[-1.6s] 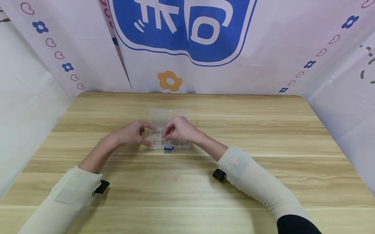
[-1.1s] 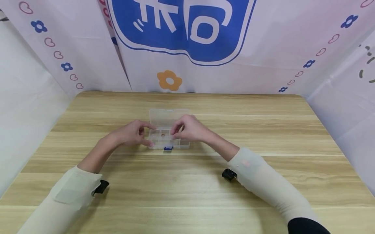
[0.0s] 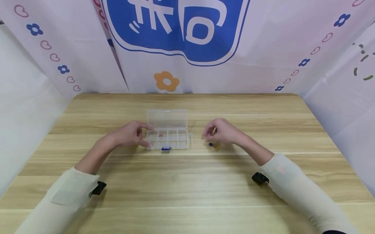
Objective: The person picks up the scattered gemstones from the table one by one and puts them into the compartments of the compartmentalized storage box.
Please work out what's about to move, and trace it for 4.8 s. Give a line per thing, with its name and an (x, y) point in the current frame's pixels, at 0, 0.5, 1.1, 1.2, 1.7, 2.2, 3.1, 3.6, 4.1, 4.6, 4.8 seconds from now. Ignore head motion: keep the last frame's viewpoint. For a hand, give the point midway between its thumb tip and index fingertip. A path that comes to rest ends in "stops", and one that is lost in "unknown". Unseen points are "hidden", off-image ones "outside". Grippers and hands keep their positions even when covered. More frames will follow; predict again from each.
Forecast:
blue gemstone: (211, 144) (210, 144) (210, 143) (210, 143) (209, 139) (208, 137) (204, 135) (199, 134) (190, 132) (182, 130) (179, 130)
right hand: (200, 140) (205, 146) (205, 143) (206, 143) (205, 139) (205, 138) (200, 137) (195, 135) (185, 133) (177, 130) (174, 131)

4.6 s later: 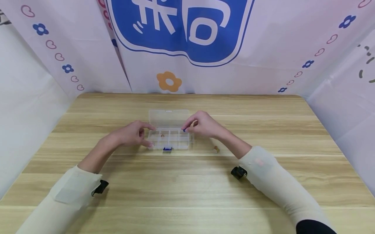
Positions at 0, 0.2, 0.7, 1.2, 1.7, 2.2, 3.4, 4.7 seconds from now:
blue gemstone: (184, 130) (181, 131) (178, 131) (174, 131) (177, 134) stops
right hand: (179, 130) (176, 131) (173, 131) (171, 131) (173, 129) (191, 130) (210, 148) (210, 145)

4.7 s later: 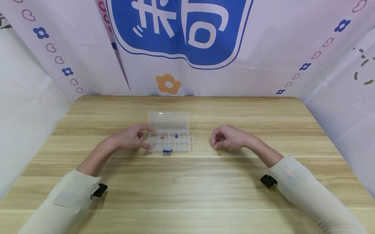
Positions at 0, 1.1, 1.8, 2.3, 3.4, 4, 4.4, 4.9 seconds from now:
orange gemstone: (213, 144) (204, 139) (194, 137) (187, 137) (174, 140) (174, 145) stops
right hand: (209, 147) (199, 141) (189, 137) (182, 137) (169, 141) (177, 139) (192, 138) (203, 144)

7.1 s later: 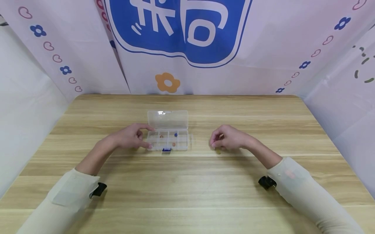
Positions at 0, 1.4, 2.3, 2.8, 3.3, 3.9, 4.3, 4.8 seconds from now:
white gemstone: (212, 148) (208, 136) (198, 133) (192, 131) (187, 130) (183, 130) (181, 136) (181, 136)
right hand: (207, 146) (204, 136) (194, 133) (188, 133) (183, 132) (180, 131) (186, 131) (201, 138)

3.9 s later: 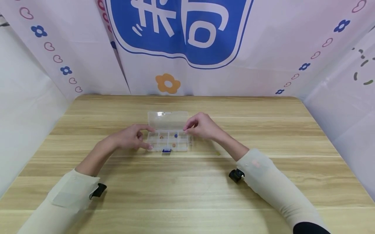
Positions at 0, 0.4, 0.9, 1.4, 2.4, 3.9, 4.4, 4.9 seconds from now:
yellow gemstone: (219, 153) (219, 153) (219, 153) (219, 153) (216, 152) (205, 135) (197, 136) (187, 139)
right hand: (180, 132) (186, 132) (201, 139) (210, 149) (211, 150) (201, 136) (193, 137) (182, 139)

